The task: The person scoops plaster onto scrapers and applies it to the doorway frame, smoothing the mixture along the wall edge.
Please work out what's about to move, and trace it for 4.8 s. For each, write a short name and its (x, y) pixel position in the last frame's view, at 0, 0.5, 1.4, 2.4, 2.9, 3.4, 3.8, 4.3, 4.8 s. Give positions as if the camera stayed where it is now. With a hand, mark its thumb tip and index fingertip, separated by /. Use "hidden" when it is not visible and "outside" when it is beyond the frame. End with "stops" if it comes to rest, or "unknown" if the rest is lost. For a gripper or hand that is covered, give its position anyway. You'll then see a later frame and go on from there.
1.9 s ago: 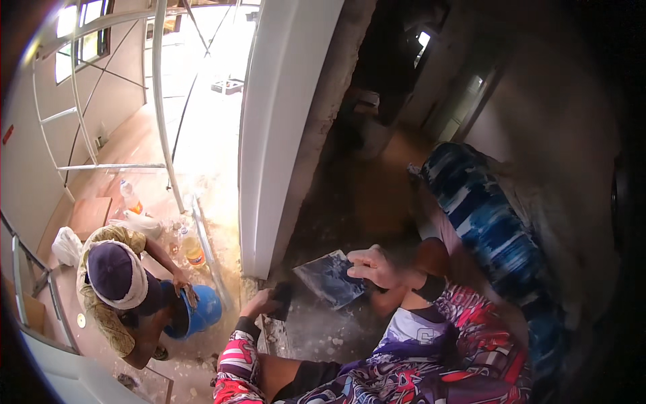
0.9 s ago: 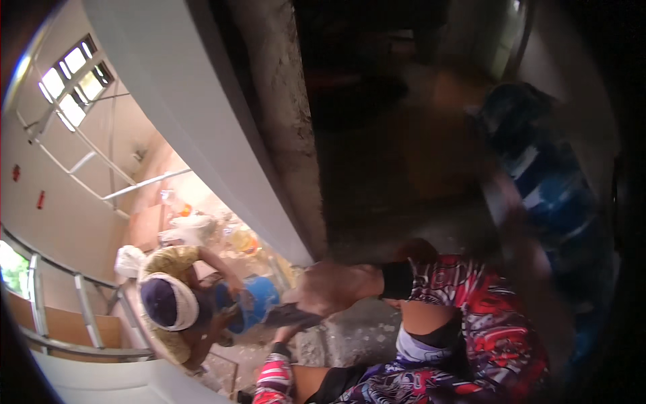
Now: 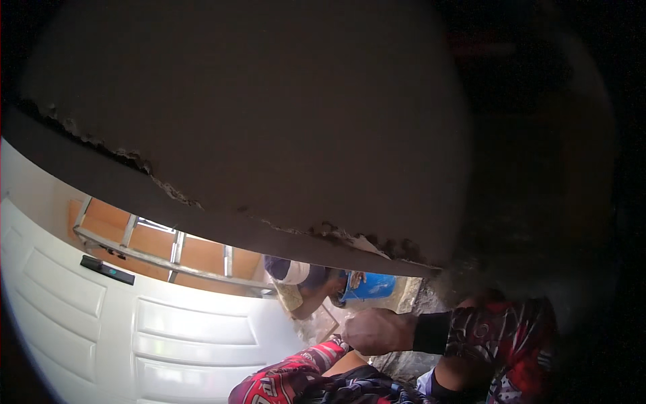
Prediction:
rectangular metal scraper blade: hidden hidden (408, 316) (428, 317) (421, 320) (425, 319) (423, 318) stops
rectangular metal scraper blade: hidden hidden (381, 314) (391, 329) (388, 330) stops
left hand: (380, 340)/(383, 334) (376, 346)/(382, 341) (399, 318)/(400, 315) (420, 316)/(423, 311) (411, 318)/(416, 315) (416, 318)/(419, 314) (413, 318)/(416, 314) stops
right hand: (357, 346)/(355, 339) (353, 348)/(353, 343) (386, 306)/(391, 301) (398, 327)/(405, 328) (396, 328)/(396, 322) (397, 326)/(399, 321) (397, 325)/(395, 317) (390, 325)/(395, 322) (392, 323)/(394, 316)

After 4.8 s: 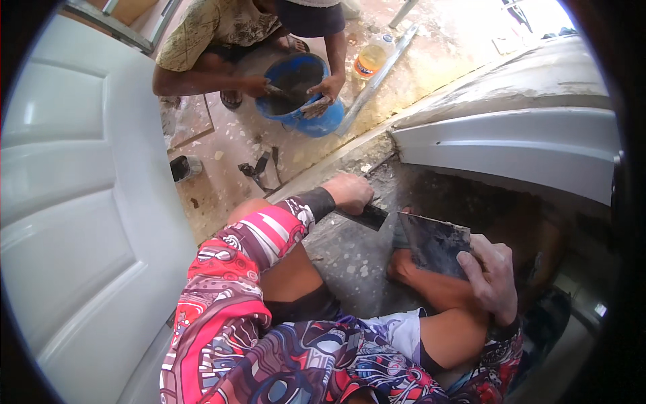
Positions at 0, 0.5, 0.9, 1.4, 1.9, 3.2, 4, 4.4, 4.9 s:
rectangular metal scraper blade: (365, 215) (335, 195) (326, 185) (327, 187) (333, 185) (338, 186) (349, 173) (355, 173) (349, 176)
rectangular metal scraper blade: (437, 244) (404, 256) (390, 237) (369, 237) (384, 233) (442, 257) (468, 244) (464, 237) (456, 237)
left hand: (357, 206)/(356, 202) (331, 192)/(329, 182) (323, 185)/(318, 176) (323, 185)/(317, 177) (326, 184)/(322, 175) (333, 189)/(334, 180) (345, 176)/(346, 165) (346, 176)/(349, 167) (333, 174)/(330, 171)
right hand: (465, 254)/(463, 243) (417, 270)/(410, 245) (396, 254)/(401, 258) (378, 251)/(379, 244) (394, 248)/(396, 240) (452, 275)/(461, 270) (477, 262)/(479, 257) (471, 255)/(473, 249) (475, 262)/(476, 251)

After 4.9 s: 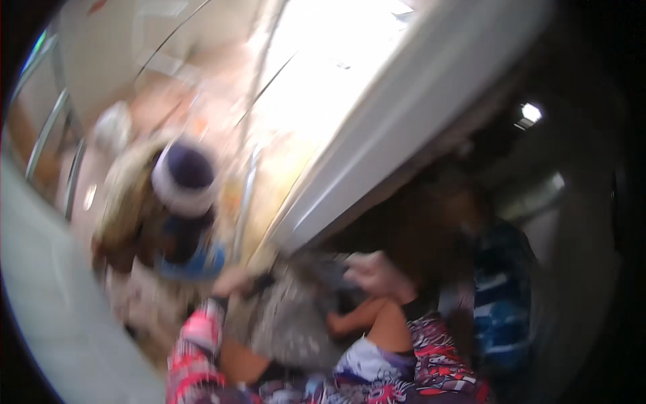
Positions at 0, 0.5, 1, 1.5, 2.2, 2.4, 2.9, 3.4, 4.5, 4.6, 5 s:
rectangular metal scraper blade: (261, 283) (266, 289) (267, 289) hidden hidden hidden outside outside outside outside outside
rectangular metal scraper blade: (326, 270) (342, 273) (339, 276) (345, 274) (316, 290) (317, 286) (275, 308) (258, 328) (252, 316) stops
left hand: (250, 287)/(247, 286) (260, 291)/(259, 285) (259, 289)/(260, 285) (273, 268)/(272, 266) (291, 303)/(286, 301) (313, 327)/(306, 323) outside outside outside outside outside
right hand: (350, 274)/(348, 268) (355, 275)/(365, 273) (354, 276)/(356, 272) (366, 267)/(363, 256) (319, 281)/(310, 278) (320, 267)/(311, 263) (277, 299)/(275, 294) (261, 320)/(260, 316) (254, 308)/(254, 301) stops

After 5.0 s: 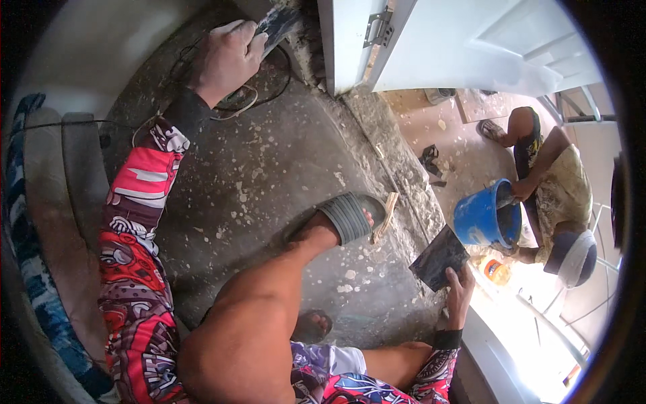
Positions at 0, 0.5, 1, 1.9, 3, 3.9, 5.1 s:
rectangular metal scraper blade: (276, 26) (280, 97) (363, 154) (394, 188) (434, 184) (463, 154) (374, 228)
rectangular metal scraper blade: (439, 259) (442, 252) (472, 230) (432, 297) (423, 268) (417, 278) (427, 291)
left hand: (266, 34)/(251, 35) (271, 112)/(259, 121) (344, 165)/(346, 155) (384, 187)/(389, 185) (435, 185)/(433, 184) (467, 149)/(467, 144) (382, 223)/(386, 223)
right hand: (450, 268)/(453, 268) (454, 262)/(455, 262) (480, 240)/(482, 234) (437, 308)/(436, 304) (422, 283)/(423, 275) (414, 291)/(416, 284) (424, 301)/(427, 297)

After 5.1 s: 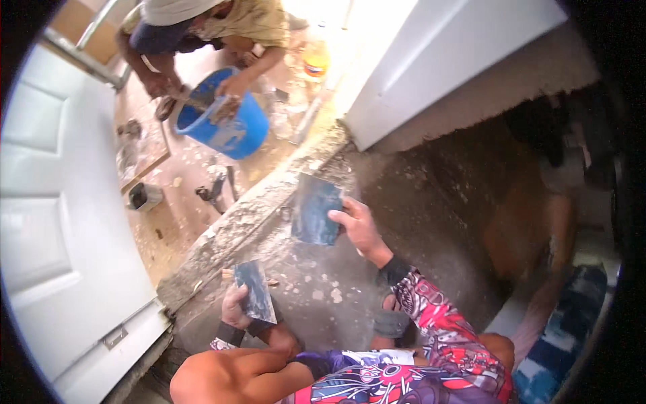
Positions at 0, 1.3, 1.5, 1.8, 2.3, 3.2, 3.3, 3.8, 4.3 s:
rectangular metal scraper blade: (254, 291) (167, 215) (140, 196) (195, 232) (192, 245) (195, 247) stops
rectangular metal scraper blade: (317, 210) (323, 198) (315, 200) (323, 203) (310, 209) stops
left hand: (246, 288)/(251, 272) (157, 214)/(159, 211) (132, 196)/(134, 193) (183, 236)/(186, 229) (184, 247)/(186, 245) stops
right hand: (331, 211)/(326, 204) (340, 200)/(338, 195) (332, 201)/(335, 203) (338, 204)/(346, 207) (325, 207)/(331, 210) (323, 209)/(323, 209) (322, 210)/(321, 209) (324, 210)/(331, 211) (325, 211)/(323, 207)

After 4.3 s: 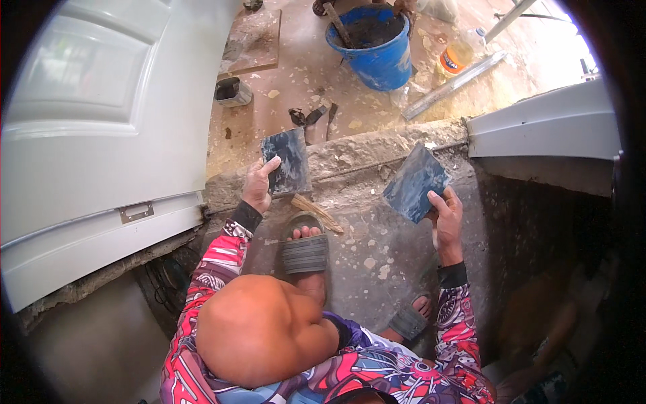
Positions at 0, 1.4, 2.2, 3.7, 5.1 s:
rectangular metal scraper blade: (286, 163) (289, 164) (273, 140) (255, 107) (291, 97)
rectangular metal scraper blade: (417, 183) (412, 184) (407, 168) (412, 157) (393, 93)
left hand: (277, 158)/(282, 155) (283, 163)/(285, 155) (268, 140)/(273, 133) (255, 103)/(254, 102) (286, 103)/(282, 104)
right hand: (431, 192)/(430, 188) (427, 193)/(425, 190) (424, 174)/(419, 172) (429, 166)/(429, 166) (408, 98)/(407, 105)

